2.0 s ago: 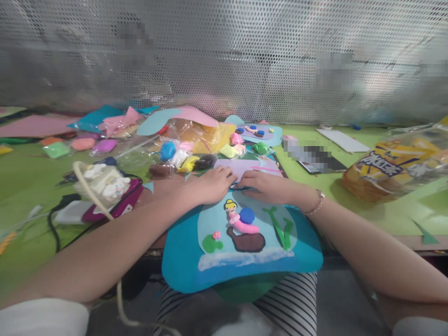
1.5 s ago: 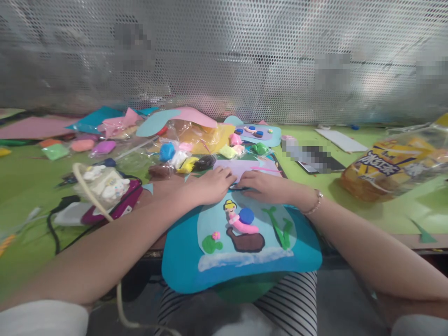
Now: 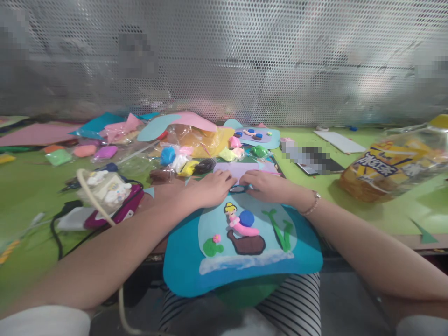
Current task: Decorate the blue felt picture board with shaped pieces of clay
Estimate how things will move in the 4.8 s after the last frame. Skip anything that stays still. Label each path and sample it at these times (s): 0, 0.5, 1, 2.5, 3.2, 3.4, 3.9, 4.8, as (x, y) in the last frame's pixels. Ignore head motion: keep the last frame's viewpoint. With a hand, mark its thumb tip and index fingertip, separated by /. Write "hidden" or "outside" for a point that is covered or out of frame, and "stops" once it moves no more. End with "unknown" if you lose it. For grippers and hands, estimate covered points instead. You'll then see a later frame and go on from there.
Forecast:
left hand: (228, 188)/(235, 183) (232, 187)/(234, 191) (236, 193)/(235, 196) stops

